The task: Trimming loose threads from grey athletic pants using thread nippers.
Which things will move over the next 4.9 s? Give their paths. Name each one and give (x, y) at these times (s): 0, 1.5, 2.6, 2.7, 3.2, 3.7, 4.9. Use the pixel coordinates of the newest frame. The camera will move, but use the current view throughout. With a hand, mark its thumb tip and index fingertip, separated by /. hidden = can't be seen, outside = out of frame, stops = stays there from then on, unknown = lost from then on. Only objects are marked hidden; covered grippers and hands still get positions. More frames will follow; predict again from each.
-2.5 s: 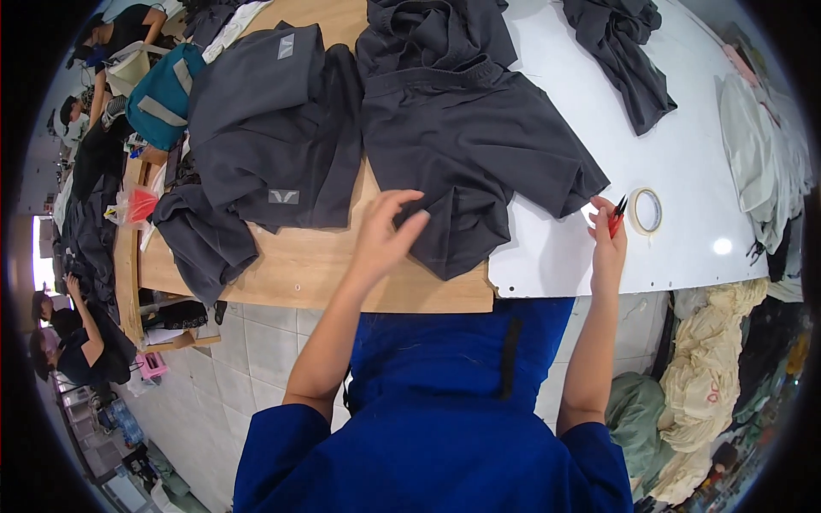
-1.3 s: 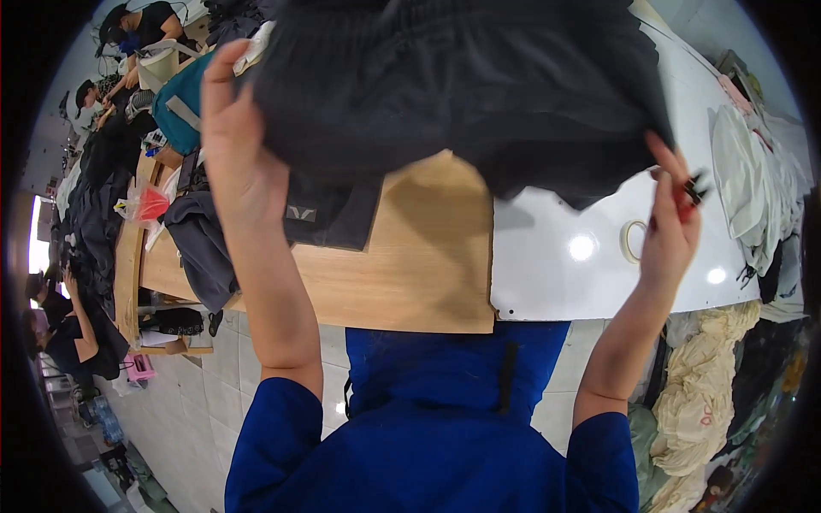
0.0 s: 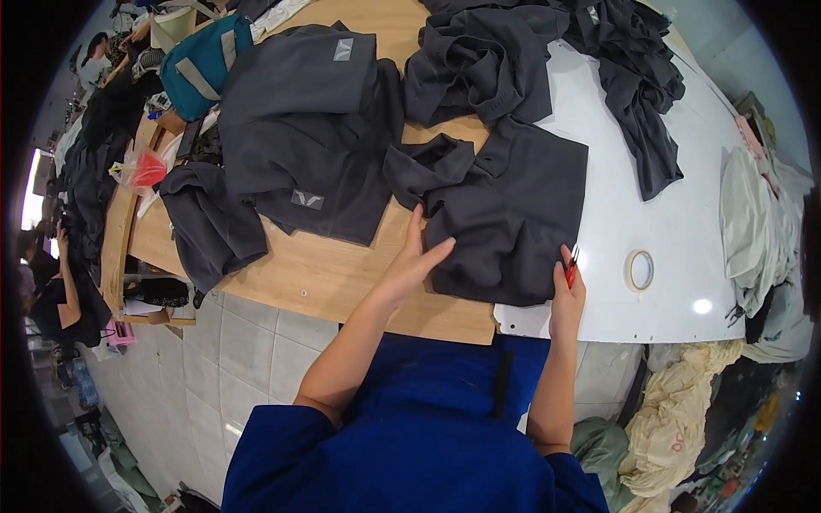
grey athletic pants: (503, 212) (290, 102) (278, 114) stops
red thread nippers: (571, 268) (552, 268) stops
bagged cup of red drink with straw: (144, 171) (144, 171) (144, 171) (141, 175) (150, 168) (152, 173) (131, 382)
left hand: (451, 238)/(420, 209) (274, 149)/(240, 155) (149, 166)/(142, 165) (146, 159)/(136, 160) (144, 163)/(140, 166) (117, 157)/(123, 159) (54, 373)/(62, 364)
right hand: (558, 264)/(561, 248) (661, 346)/(647, 303) (184, 369)/(212, 396) (210, 380)/(229, 407) (276, 395)/(297, 385) (311, 431)/(311, 418) outside

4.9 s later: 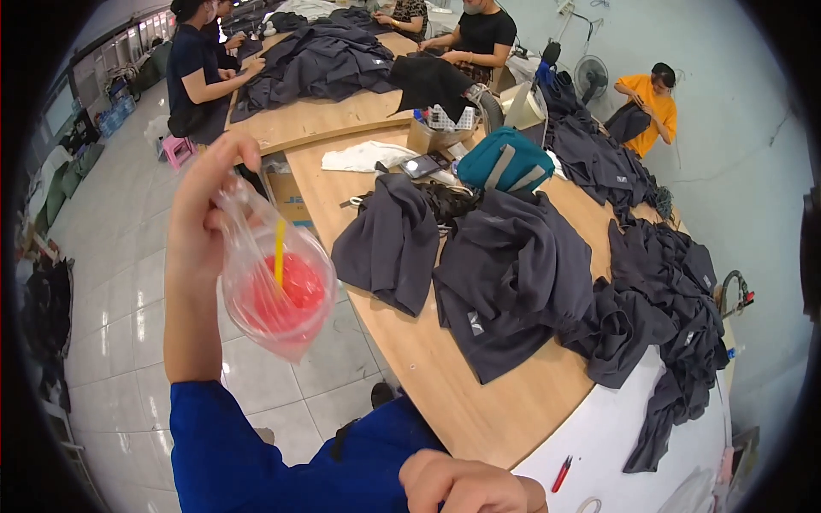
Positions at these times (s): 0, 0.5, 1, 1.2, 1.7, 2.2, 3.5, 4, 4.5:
bagged cup of red drink with straw: (282, 289) (337, 404) (364, 395) (358, 371) (344, 372) (337, 384) (325, 357) (324, 302) (305, 297)
left hand: (227, 145)/(246, 162) (276, 365)/(344, 316) (282, 447)/(325, 267) (253, 421)/(341, 236) (237, 394)/(329, 238) (228, 395)/(326, 253) (223, 366)/(324, 261) (227, 366)/(322, 264) (240, 283)/(325, 223)
right hand: outside (375, 438)/(374, 400) (378, 444)/(385, 425) (369, 480)/(361, 445) (349, 483)/(327, 444) (341, 468)/(317, 438) (342, 468)/(315, 439) (339, 456)/(315, 418) (320, 384)/(293, 362)

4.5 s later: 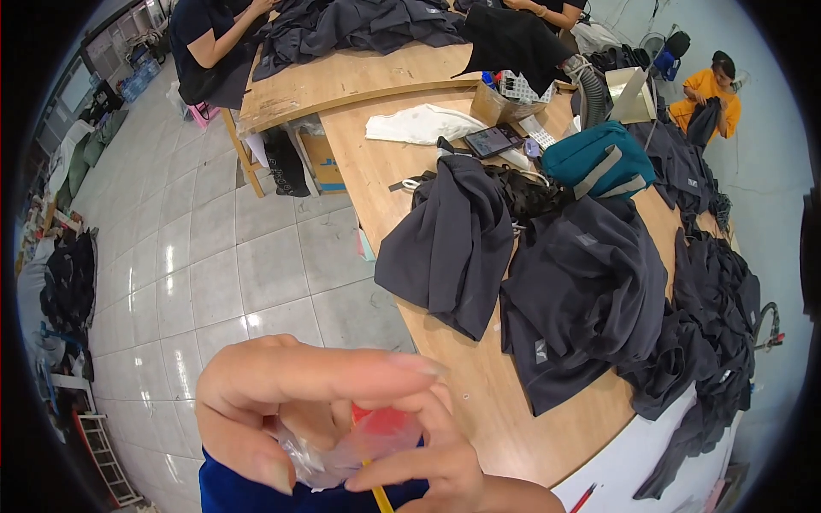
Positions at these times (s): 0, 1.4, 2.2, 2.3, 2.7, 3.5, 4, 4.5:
bagged cup of red drink with straw: (366, 430) (417, 107) stops
left hand: (268, 492)/(404, 351) (428, 49)/(413, 43) (419, 66)/(419, 58) (426, 63)/(419, 58) (424, 51)/(420, 47) (404, 80)/(400, 74) (423, 56)/(424, 52) (418, 49)/(413, 57)
right hand: outside/(349, 484) (428, 355)/(432, 337) (430, 355)/(431, 338) (431, 353)/(433, 339) (435, 353)/(433, 342) (436, 354)/(433, 344) (442, 357)/(436, 344) (444, 358)/(436, 344)

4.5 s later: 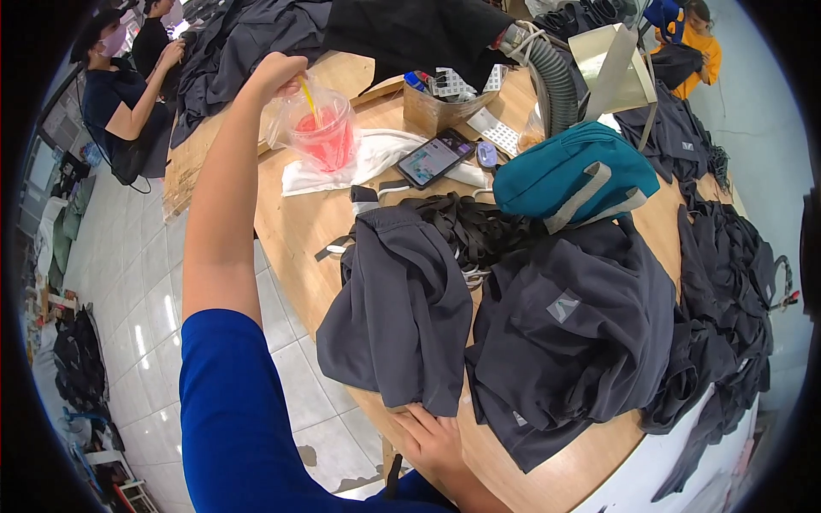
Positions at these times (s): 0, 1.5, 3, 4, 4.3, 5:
grey athletic pants: (689, 374) (689, 374) (689, 374) (671, 366) (651, 445) (612, 505)
bagged cup of red drink with straw: (322, 133) (324, 133) (347, 164) stops
left hand: (303, 68)/(302, 79) (303, 90)/(299, 83) unknown
right hand: (412, 430)/(400, 419) (411, 427)/(402, 417) (577, 509)/(597, 505) (613, 502)/(627, 502) (615, 504)/(628, 505) outside

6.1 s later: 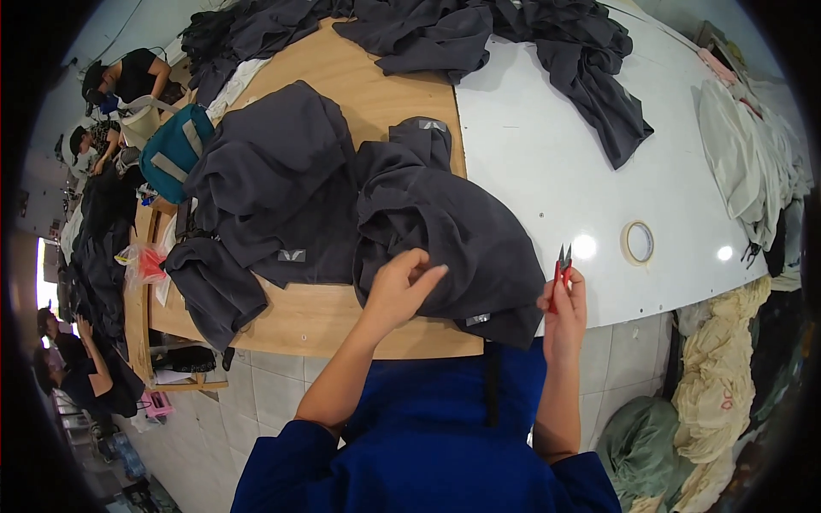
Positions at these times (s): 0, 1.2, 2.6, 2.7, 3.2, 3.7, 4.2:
grey athletic pants: (443, 237) (454, 265) (448, 265) (448, 265) (452, 265) stops
red thread nippers: (561, 276) (580, 350) (520, 324) (520, 324) (625, 298) (536, 334) (532, 338)
left hand: (437, 275)/(435, 265) (446, 292)/(472, 290) (460, 314)/(464, 289) (460, 314)/(464, 290) (451, 292)/(476, 288) (462, 290)/(482, 286) (460, 294)/(476, 287)
right hand: (560, 285)/(562, 274) (554, 335)/(555, 334) (510, 323)/(513, 298) (509, 324)/(511, 299) (636, 289)/(623, 260) (518, 341)/(536, 306) (509, 334)/(527, 318)

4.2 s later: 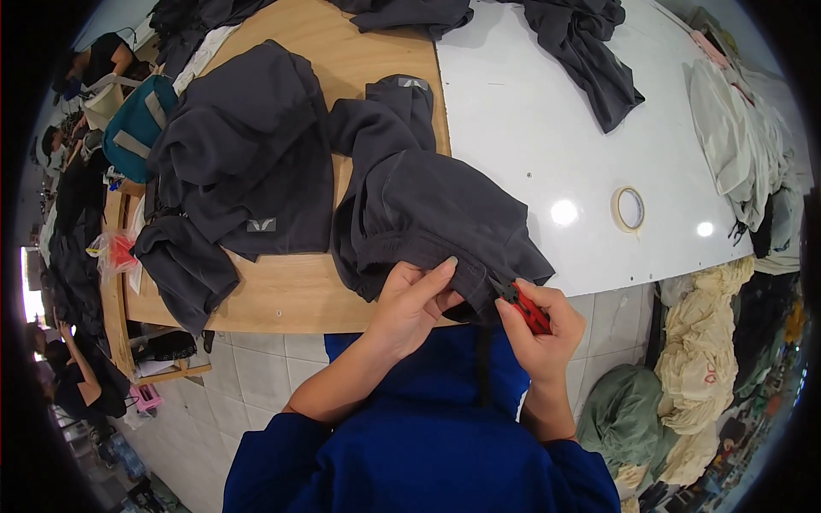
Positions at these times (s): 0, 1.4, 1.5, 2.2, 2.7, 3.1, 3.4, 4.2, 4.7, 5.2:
red thread nippers: (526, 308) (527, 307) (526, 308) (514, 309) (511, 306) (502, 395) (526, 316) (507, 315) (448, 397) (492, 324)
left hand: (446, 260)/(464, 252) (441, 265)/(455, 248) (441, 266)/(455, 248) (440, 266)/(454, 246) (452, 272)/(460, 256) (441, 259)/(447, 246) (447, 265)/(452, 249) (456, 273)/(459, 258) (452, 267)/(458, 255) (456, 273)/(463, 265)
right hand: (501, 303)/(520, 286) (503, 308)/(521, 291) (501, 309)/(520, 291) (485, 308)/(508, 288) (483, 297)/(502, 273) (484, 343)/(492, 336) (495, 327)/(516, 297) (490, 310)/(506, 286) (451, 393)/(450, 369) (478, 311)/(476, 290)

